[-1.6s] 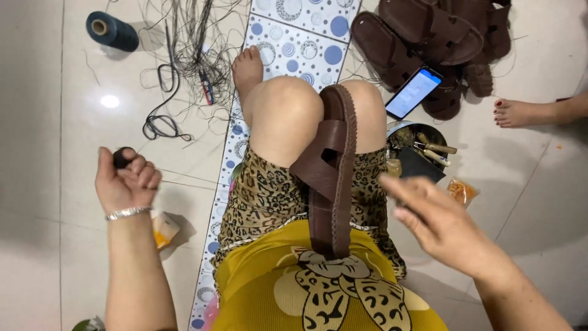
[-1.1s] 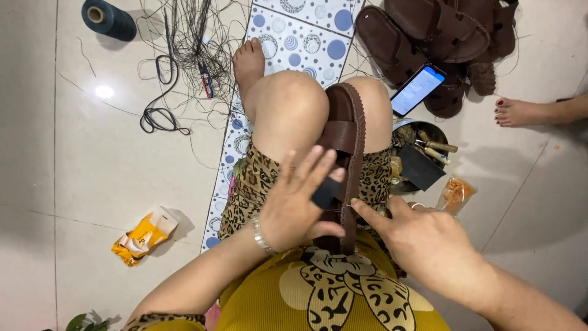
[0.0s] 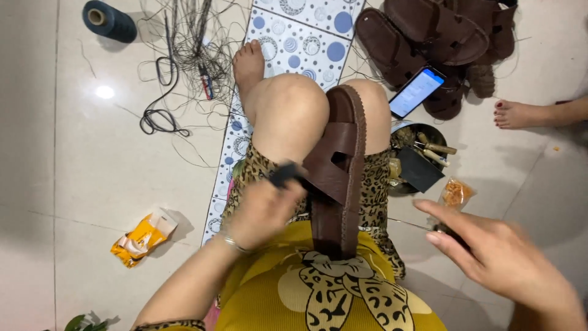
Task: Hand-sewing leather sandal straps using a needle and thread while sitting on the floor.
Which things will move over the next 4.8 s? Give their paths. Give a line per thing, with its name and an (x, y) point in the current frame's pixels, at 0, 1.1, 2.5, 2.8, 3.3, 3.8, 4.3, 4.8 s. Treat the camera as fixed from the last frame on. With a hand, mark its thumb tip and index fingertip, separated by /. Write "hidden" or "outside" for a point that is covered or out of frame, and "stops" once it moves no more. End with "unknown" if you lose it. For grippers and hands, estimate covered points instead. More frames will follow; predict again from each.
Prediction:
brown leather sandal: (337, 171) (337, 171) (327, 183) (324, 182) (313, 178) (313, 187) (329, 198) (337, 198)
wooden-handled sewing awl: (441, 230) hidden (362, 224) hidden hidden hidden (363, 231) (363, 231)
left hand: (294, 191)/(290, 199) (295, 231)/(282, 231) (313, 235)/(286, 157) (321, 246)/(317, 169) (311, 235)/(299, 170) (311, 232)/(304, 170) (298, 247)/(310, 226) (165, 148)/(157, 142)
right hand: (427, 239)/(417, 206) (505, 181)/(515, 176) (370, 230)/(351, 207) (358, 232)/(340, 215) (344, 233)/(336, 211) (317, 223)/(328, 205) (344, 260)/(331, 238) (482, 237)/(475, 219)

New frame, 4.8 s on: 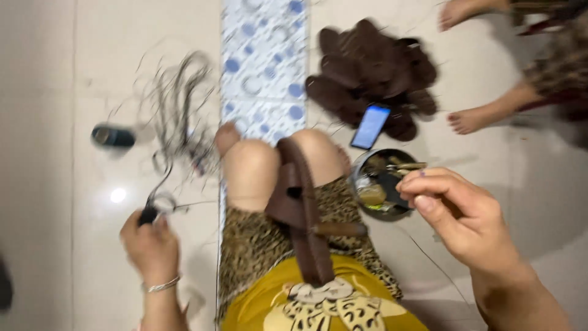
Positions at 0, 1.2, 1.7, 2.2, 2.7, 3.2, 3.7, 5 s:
brown leather sandal: (300, 210) (292, 198) (299, 197) (297, 196) (297, 196) (297, 196) (297, 196) (308, 192)
wooden-handled sewing awl: (336, 229) (368, 219) (362, 209) (355, 199) (382, 201) hidden hidden (340, 212)
strand of dark sewing thread: (188, 205) (249, 196) (254, 194) (256, 198) (257, 201) (256, 191) hidden hidden
left hand: (168, 217)/(161, 215) (306, 229)/(297, 205) (308, 229)/(300, 213) (279, 245)/(281, 221) (247, 226)/(265, 228) (168, 199)/(185, 211) (171, 229)/(146, 218) (306, 231)/(302, 217)
right hand: (417, 203)/(405, 191) (376, 224)/(368, 216) (347, 226)/(353, 242) (347, 195)/(348, 199) (364, 199)/(358, 179) (346, 181)/(348, 213) (359, 218)/(331, 204) (351, 216)/(350, 203)

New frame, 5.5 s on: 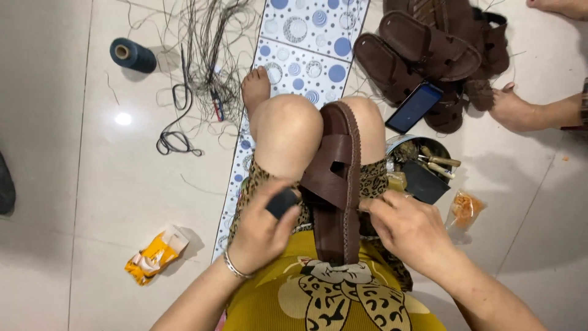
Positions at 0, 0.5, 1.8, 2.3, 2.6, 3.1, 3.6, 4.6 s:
wooden-handled sewing awl: (369, 211) hidden (390, 217) (367, 209) (378, 205) (359, 203) (366, 202) (370, 211)
left hand: (299, 207)/(294, 194) (309, 222)/(302, 224) (182, 122)/(193, 135) (338, 226)/(320, 155) (352, 228)/(336, 161) (346, 225)/(326, 161) (326, 231)/(329, 225) (335, 223)/(330, 193)
right hand: (378, 214)/(365, 200) (377, 220)/(368, 202) (392, 187)/(385, 201) (377, 223)/(352, 203) (392, 219)/(362, 193) (355, 206)/(355, 194) (364, 208)/(362, 194) (380, 220)/(358, 203)

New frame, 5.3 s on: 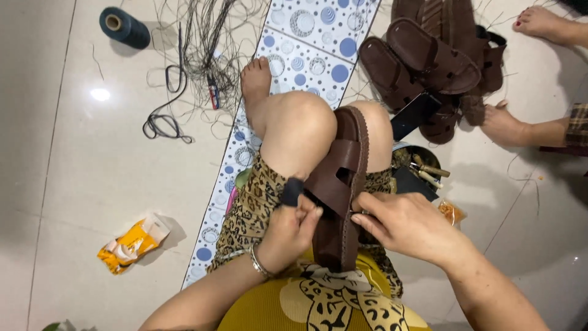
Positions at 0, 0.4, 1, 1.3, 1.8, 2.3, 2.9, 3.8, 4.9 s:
brown leather sandal: (340, 187) (341, 186) (336, 189) (345, 186) (343, 185) (345, 190) (340, 179) (347, 163) (347, 163)
wooden-handled sewing awl: (364, 212) (385, 222) (393, 220) (396, 219) (401, 208) (386, 213) (366, 220) (487, 199) hidden
left hand: (323, 213)/(320, 199) (326, 218)/(327, 188) (349, 190)/(355, 190) (382, 179)/(377, 188) (358, 184)/(367, 182) (336, 195)/(358, 187) (312, 220)/(317, 212) (302, 213)/(318, 210) (328, 199)/(303, 133)
right hand: (361, 214)/(365, 211) (410, 241)/(392, 211) (398, 220)/(389, 231) (386, 214)/(382, 207) (389, 200)/(393, 200) (370, 205)/(369, 199) (366, 210)/(364, 194) (480, 198)/(490, 186) (390, 216)/(374, 190)

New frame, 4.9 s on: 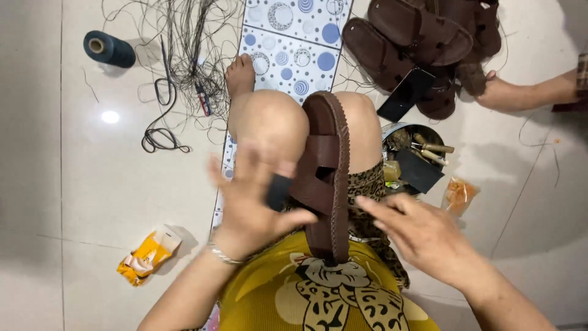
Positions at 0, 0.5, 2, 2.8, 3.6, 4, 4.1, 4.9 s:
wooden-handled sewing awl: hidden hidden hidden (548, 211) (419, 179) (363, 215) (363, 213) (356, 201)
left hand: (314, 213)/(275, 152) (339, 218)/(325, 169) (298, 224)/(295, 209) (130, 181)/(152, 189) (156, 155)/(154, 163) (336, 233)/(319, 169) (340, 234)/(324, 170) (348, 218)/(331, 165)
right hand: (386, 221)/(362, 198) (372, 222)/(347, 197) (389, 202)/(376, 193) (550, 170)/(562, 155) (411, 163)/(412, 155) (372, 227)/(349, 205) (372, 225)/(348, 206) (364, 209)/(359, 188)

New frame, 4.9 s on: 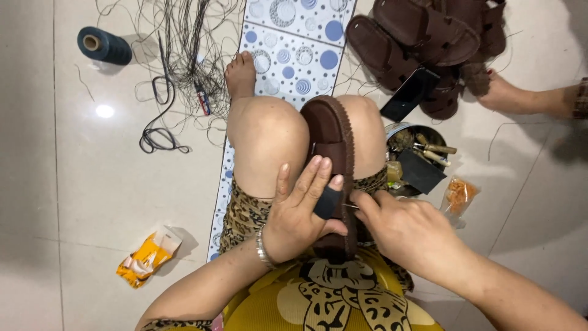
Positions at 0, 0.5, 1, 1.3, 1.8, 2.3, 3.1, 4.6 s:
brown leather sandal: (331, 177) (334, 186) (331, 194) (329, 196) (318, 191) (314, 195) (328, 188) (330, 184)
wooden-handled sewing awl: (361, 209) hidden hidden hidden hidden hidden (349, 210) (397, 229)
left hand: (352, 226)/(336, 173) (299, 243)/(299, 231) (285, 249)/(288, 241) (264, 241)/(270, 231) (286, 237)/(295, 227) (289, 215)/(274, 183) (311, 217)/(295, 181) (249, 196)/(233, 175)
right hand: (369, 218)/(364, 196) (354, 212)/(362, 206) (349, 214)/(358, 209) (347, 213)/(356, 210) (340, 214)/(345, 206) (341, 219)/(344, 216) (354, 221)/(357, 213) (384, 236)/(380, 238)

